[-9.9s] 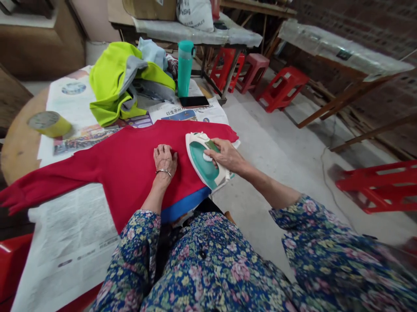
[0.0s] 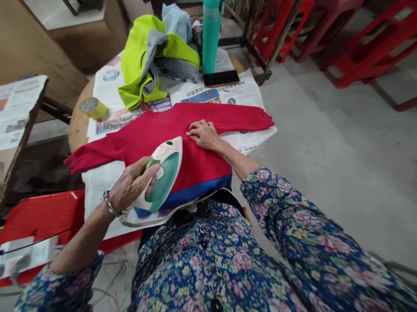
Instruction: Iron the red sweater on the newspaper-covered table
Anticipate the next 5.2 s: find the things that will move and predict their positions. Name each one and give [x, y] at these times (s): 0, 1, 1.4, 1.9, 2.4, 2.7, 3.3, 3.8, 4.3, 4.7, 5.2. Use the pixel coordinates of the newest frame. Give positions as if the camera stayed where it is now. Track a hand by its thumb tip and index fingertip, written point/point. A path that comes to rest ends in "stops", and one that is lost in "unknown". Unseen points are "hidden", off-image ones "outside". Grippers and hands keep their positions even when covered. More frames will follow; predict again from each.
white and teal clothes iron: [160, 176] [193, 176] [184, 199] [132, 188] [166, 162] [133, 151] [165, 136] [136, 155] [137, 175] [135, 147] [149, 195]
left hand: [162, 166]/[153, 178] [213, 168]/[201, 172] [191, 198]/[183, 206] [124, 171]/[120, 186] [170, 139]/[162, 151] [121, 130]/[120, 137] [166, 116]/[161, 123] [127, 129]/[124, 140] [135, 155]/[132, 169] [128, 128]/[126, 131] [149, 184]/[147, 205]

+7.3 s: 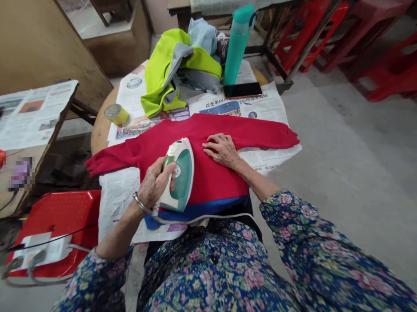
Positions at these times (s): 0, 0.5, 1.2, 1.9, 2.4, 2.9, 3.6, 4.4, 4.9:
white and teal clothes iron: [177, 175] [149, 178] [181, 149] [154, 189] [175, 160] [149, 175] [186, 159] [172, 155] [208, 193]
left hand: [178, 161]/[171, 171] [149, 161]/[141, 172] [184, 135]/[177, 139] [153, 173]/[147, 186] [176, 144]/[169, 150] [147, 157]/[141, 171] [188, 140]/[180, 150] [161, 158]/[162, 150] [160, 158]/[161, 148]
right hand: [202, 149]/[200, 147] [201, 149]/[199, 146] [202, 150]/[200, 147] [201, 149]/[200, 146] [202, 149]/[201, 147] [201, 148]/[200, 146] [204, 148]/[200, 147] [158, 149]/[165, 140] [200, 193]/[200, 183]

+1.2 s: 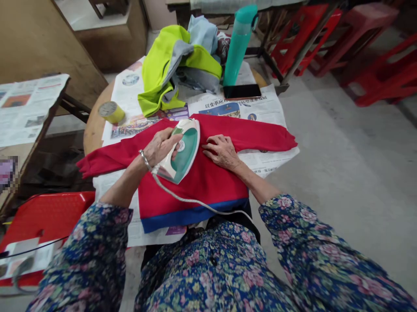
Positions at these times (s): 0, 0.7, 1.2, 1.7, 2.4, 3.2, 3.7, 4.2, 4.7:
white and teal clothes iron: [180, 151] [152, 193] [174, 162] [147, 178] [185, 162] [171, 157] [208, 196] [238, 163] [217, 133]
left hand: [183, 137]/[176, 141] [151, 177]/[144, 190] [175, 145]/[168, 152] [145, 160]/[138, 174] [187, 142]/[179, 152] [158, 159]/[159, 150] [157, 159]/[158, 148] [202, 158]/[208, 148] [200, 155]/[203, 147]
right hand: [201, 151]/[199, 148] [199, 150]/[198, 147] [200, 150]/[199, 148] [200, 150]/[198, 148] [203, 149]/[198, 148] [156, 150]/[163, 141] [200, 196]/[199, 187] [235, 161]/[233, 156] [212, 130]/[212, 125]

